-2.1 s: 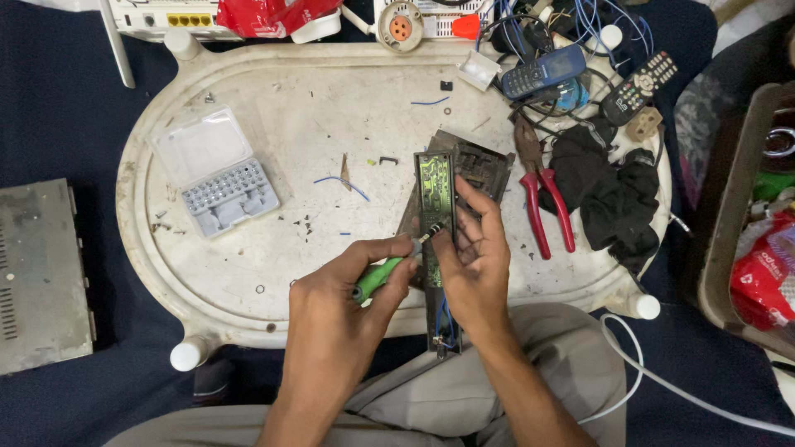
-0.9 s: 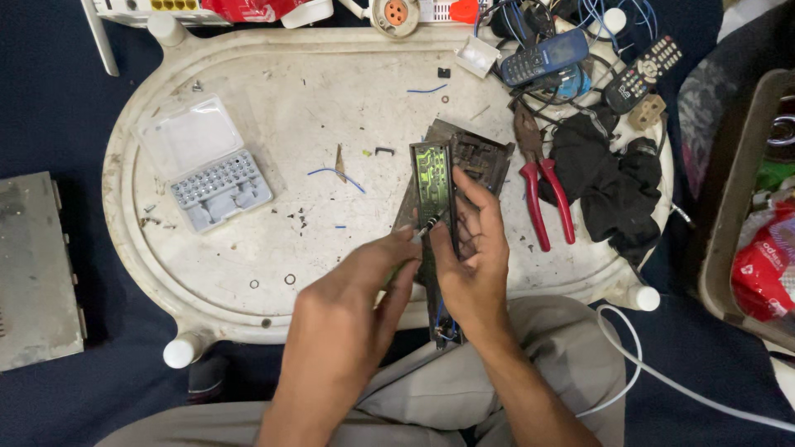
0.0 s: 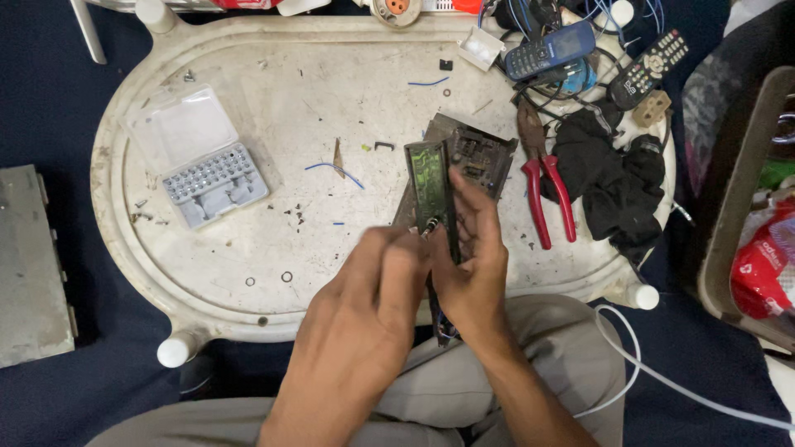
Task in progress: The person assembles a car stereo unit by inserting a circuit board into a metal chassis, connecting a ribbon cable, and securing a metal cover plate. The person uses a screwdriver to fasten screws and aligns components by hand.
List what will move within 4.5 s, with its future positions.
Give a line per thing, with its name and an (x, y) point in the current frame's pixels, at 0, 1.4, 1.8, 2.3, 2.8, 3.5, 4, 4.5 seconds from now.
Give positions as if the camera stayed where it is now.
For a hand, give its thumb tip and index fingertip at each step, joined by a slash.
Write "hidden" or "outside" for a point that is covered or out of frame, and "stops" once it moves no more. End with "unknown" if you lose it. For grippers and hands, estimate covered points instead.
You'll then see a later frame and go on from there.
green-handled screwdriver: (427, 228) hidden hidden hidden hidden (425, 238) (421, 243) (440, 249)
long black front panel with green circuit board: (437, 238) (420, 272) (424, 275) (423, 270) (424, 269) (422, 272) stops
left hand: (412, 289)/(414, 251) (464, 265)/(462, 235) (471, 272)/(477, 236) (476, 259)/(464, 222) (459, 241)/(462, 205) (462, 263)/(483, 217) (473, 266)/(484, 235) (463, 258)/(444, 221)
right hand: (436, 228)/(458, 174) (419, 242)/(433, 191) (418, 241)/(418, 210) (419, 243)/(431, 196) (422, 233)/(430, 194) (421, 240)/(425, 214) (417, 254)/(427, 205) (419, 243)/(424, 198)

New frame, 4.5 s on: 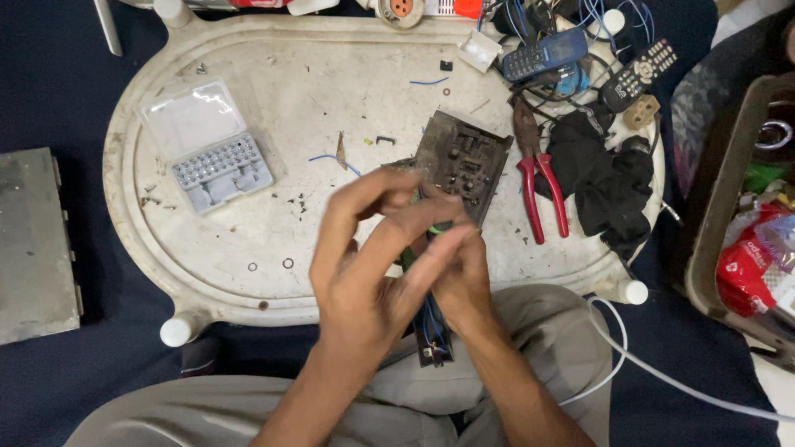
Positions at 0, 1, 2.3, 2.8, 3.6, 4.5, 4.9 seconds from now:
green-handled screwdriver: (435, 230) hidden hidden (384, 224) (368, 240) (364, 251) (364, 251)
left hand: (456, 240)/(439, 202) (451, 235)/(437, 208) (445, 250)/(442, 221) (398, 211)/(378, 181) (382, 214)/(365, 206) (307, 205)/(293, 206) (352, 197)/(339, 195)
right hand: (417, 233)/(422, 191) (413, 236)/(424, 195) (424, 223)/(431, 191) (426, 233)/(443, 187) (419, 230)/(436, 189) (419, 220)/(431, 181) (423, 222)/(436, 178)

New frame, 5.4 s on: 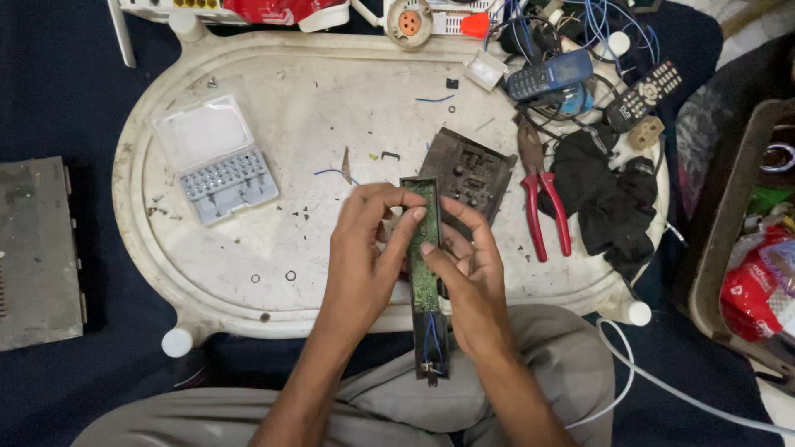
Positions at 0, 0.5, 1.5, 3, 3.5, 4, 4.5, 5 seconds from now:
left hand: (417, 215)/(415, 202) (412, 213)/(414, 192) (408, 232)/(426, 197) (420, 215)/(406, 199) (413, 211)/(413, 194) (415, 211)/(410, 196) (413, 211)/(399, 200) (410, 210)/(404, 206)
right hand: (426, 252)/(443, 203) (421, 248)/(433, 198) (418, 244)/(426, 203) (419, 256)/(437, 210) (413, 258)/(434, 205) (413, 260)/(438, 206) (419, 263)/(442, 205) (416, 255)/(443, 201)

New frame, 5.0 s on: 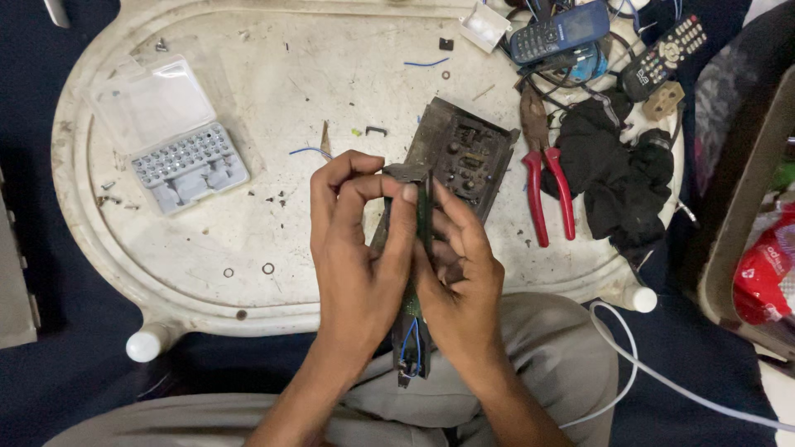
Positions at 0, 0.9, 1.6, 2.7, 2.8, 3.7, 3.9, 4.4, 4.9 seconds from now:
long black front panel with green circuit board: (411, 274) (411, 267) (413, 266) (422, 263) (425, 264) (422, 262) (426, 257) stops
left hand: (405, 196)/(398, 192) (414, 196)/(394, 192) (407, 196)/(405, 199) (383, 189)/(380, 184) (380, 184)/(374, 185) (405, 193)/(420, 166) (385, 173)/(407, 166) (409, 187)/(413, 162) (416, 194)/(415, 172)
right hand: (411, 245)/(443, 183) (414, 248)/(443, 184) (410, 240)/(442, 182) (428, 225)/(460, 176) (431, 220)/(462, 174) (428, 225)/(461, 174) (432, 216)/(459, 169) (466, 211)/(452, 180) (471, 207)/(457, 182)

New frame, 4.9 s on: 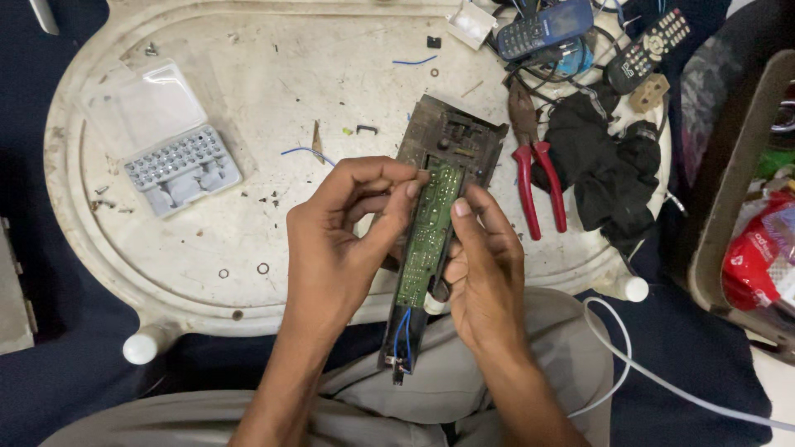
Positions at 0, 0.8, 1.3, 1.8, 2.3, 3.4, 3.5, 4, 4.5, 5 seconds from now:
long black front panel with green circuit board: (422, 262) (439, 241) (437, 245) (421, 251) (443, 229) (387, 187) (388, 178) (393, 177) (391, 166) (367, 176)
open metal chassis with circuit boards: (453, 151) (453, 151) (453, 151) (453, 151) (453, 151) (456, 193) (456, 184) (448, 201) (465, 197) (479, 212)
left hand: (406, 198)/(404, 175) (405, 212)/(399, 196) (310, 240)/(305, 235) (372, 246)/(365, 233) (426, 261)/(416, 227) (369, 208)/(366, 197) (367, 205)/(362, 190) (377, 204)/(364, 181) (372, 200)/(357, 170) (347, 204)/(329, 162)
right hand: (462, 208)/(448, 183) (450, 212)/(465, 166) (439, 219)/(448, 185) (430, 229)/(430, 186) (457, 218)/(464, 163) (464, 222)/(489, 192) (462, 223)/(488, 191) (455, 227)/(461, 198) (484, 211)/(490, 186) (507, 223)/(504, 214)

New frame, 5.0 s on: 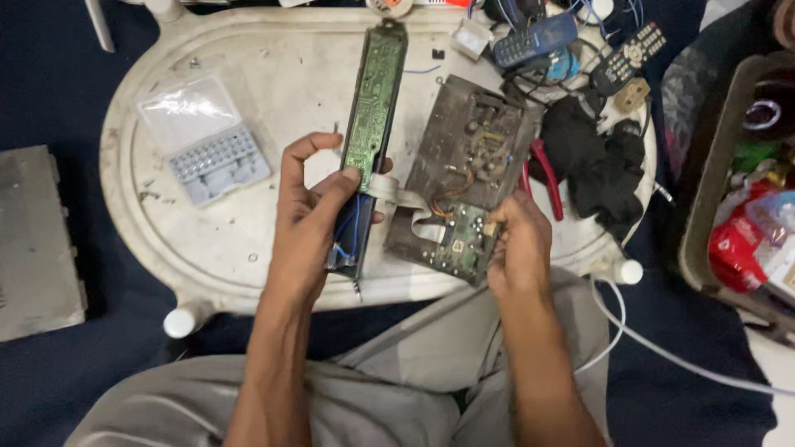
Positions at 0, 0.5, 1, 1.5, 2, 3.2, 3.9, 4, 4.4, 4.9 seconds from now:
long black front panel with green circuit board: (366, 151) (381, 178) (383, 181) (357, 185) (348, 156) (391, 190) (384, 180) (385, 180) (373, 178) (367, 170)
open metal chassis with circuit boards: (463, 181) (462, 162) (475, 161) (498, 171) (491, 154) (447, 189) (435, 188) (434, 191) (430, 191) (426, 180)
left hand: (350, 174)/(336, 142) (368, 191)/(384, 176) (371, 188)/(393, 165) (344, 180)/(353, 163) (359, 183)/(356, 139) (391, 170)/(390, 160) (395, 160)/(399, 149) (400, 164)/(399, 146) (375, 161)/(382, 156) (369, 154)/(375, 155)
right hand: (499, 202)/(497, 195) (494, 190)/(496, 161) (506, 194)/(509, 168) (529, 201)/(531, 173) (528, 196)/(528, 172) (484, 206)/(476, 173) (474, 206)/(467, 177) (476, 208)/(468, 179) (481, 214)/(470, 186) (473, 206)/(472, 171)

